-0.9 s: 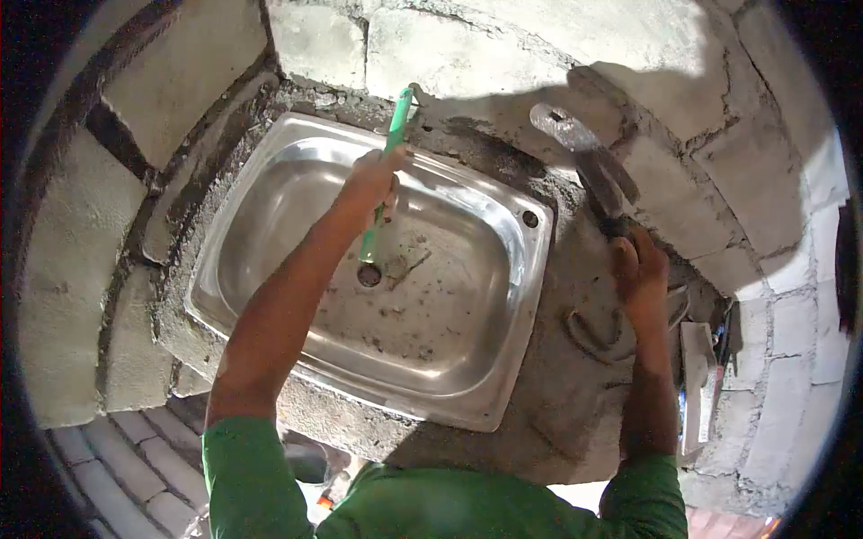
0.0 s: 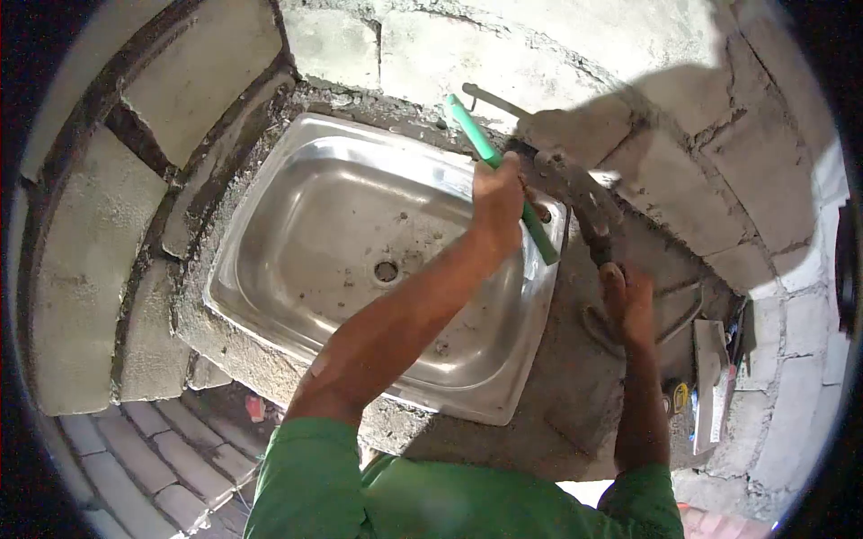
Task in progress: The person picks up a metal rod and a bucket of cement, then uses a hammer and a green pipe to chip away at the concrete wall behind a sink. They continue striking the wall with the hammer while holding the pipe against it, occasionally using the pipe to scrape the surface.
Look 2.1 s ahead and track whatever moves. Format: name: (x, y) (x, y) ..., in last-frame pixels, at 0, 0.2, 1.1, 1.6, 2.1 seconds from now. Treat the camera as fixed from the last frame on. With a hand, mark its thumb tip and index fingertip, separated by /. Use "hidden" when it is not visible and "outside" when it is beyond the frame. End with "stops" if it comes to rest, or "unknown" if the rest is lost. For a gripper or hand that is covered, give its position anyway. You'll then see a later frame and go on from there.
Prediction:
green pipe: (500, 174) (432, 186) (457, 193) (449, 174) (441, 181)
claw hammer: (591, 220) (618, 239) (378, 177) (365, 221) (417, 121)
left hand: (504, 152)/(506, 166) (433, 158)/(447, 175) (440, 167)/(452, 169) (466, 168)/(467, 165) (422, 155)/(453, 171)
right hand: (611, 267)/(607, 277) (630, 272)/(625, 284) (423, 187)/(458, 160) (403, 222)/(436, 178) (453, 146)/(495, 137)

